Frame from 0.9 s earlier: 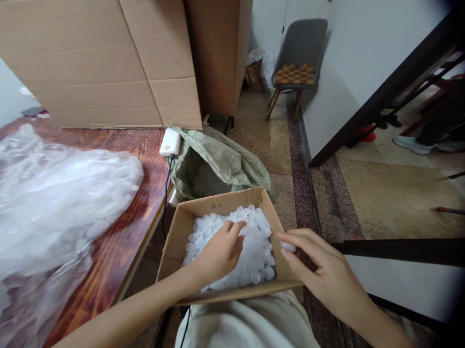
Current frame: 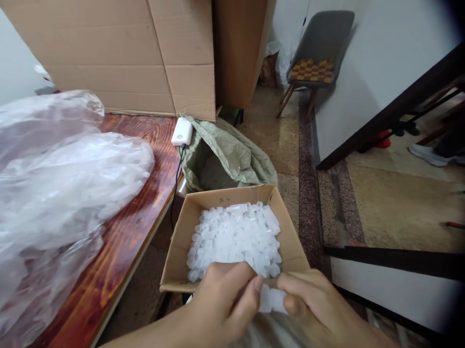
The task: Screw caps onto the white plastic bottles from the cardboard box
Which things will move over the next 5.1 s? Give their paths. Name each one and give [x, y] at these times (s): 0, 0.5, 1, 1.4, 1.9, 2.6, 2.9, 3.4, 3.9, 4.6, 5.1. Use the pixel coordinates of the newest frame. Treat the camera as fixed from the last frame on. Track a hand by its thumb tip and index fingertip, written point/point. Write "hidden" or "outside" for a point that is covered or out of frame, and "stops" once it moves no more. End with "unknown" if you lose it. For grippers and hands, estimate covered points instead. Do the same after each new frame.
white plastic bottle: [263, 299] [237, 303] [215, 200] hidden hidden hidden hidden hidden hidden hidden hidden
white plastic bottle: [272, 220] [272, 220] hidden hidden hidden [247, 220] [250, 227] [249, 222] [249, 229] [253, 244] [265, 254]
small white plastic cap: [280, 302] [256, 309] [223, 196] hidden hidden hidden hidden hidden hidden hidden hidden
small white plastic cap: hidden hidden hidden hidden hidden [270, 219] [266, 222] [265, 232] [260, 236] [301, 273] [305, 248]
left hand: [258, 281]/[246, 300] [238, 271]/[219, 299] [206, 195]/[208, 207] [242, 215]/[240, 211] [242, 217]/[238, 212] [239, 212]/[242, 207] [247, 225]/[247, 223] [241, 213]/[238, 217] [240, 209]/[245, 224] [247, 219]/[247, 239] [259, 261]/[267, 254]
right hand: [290, 308]/[280, 312] outside/[257, 288] [245, 235]/[245, 224] [243, 244]/[239, 233] [243, 248]/[242, 240] [260, 221]/[260, 212] [259, 223]/[256, 214] [263, 237]/[258, 223] [257, 239]/[255, 233] [267, 272]/[265, 239] [268, 236]/[266, 261]

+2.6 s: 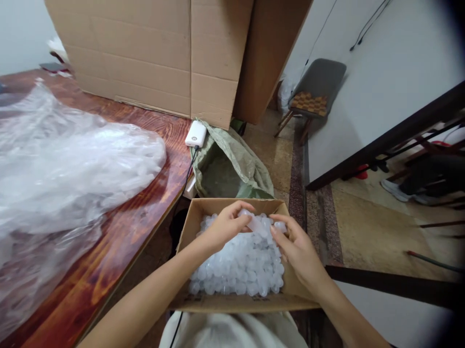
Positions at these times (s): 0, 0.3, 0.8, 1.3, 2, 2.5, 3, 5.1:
white plastic bottle: [259, 225] [259, 233] [259, 228] [261, 234] [266, 248] [276, 259] hidden hidden
small white plastic cap: [280, 227] [276, 229] [277, 238] [273, 241] [314, 276] [316, 255] [317, 239] [276, 280]
left hand: [252, 217]/[254, 213] [260, 230]/[260, 228] [256, 218]/[252, 221] [260, 213]/[258, 228] [264, 224]/[261, 242] [275, 263]/[280, 258] [257, 226]/[273, 222] [251, 293]/[244, 259]
right hand: [271, 227]/[269, 220] [271, 230]/[265, 221] [275, 242]/[270, 230] [271, 244]/[268, 238] [282, 275]/[280, 243] [283, 241]/[278, 265] [321, 239]/[312, 235] [265, 272]/[261, 266]

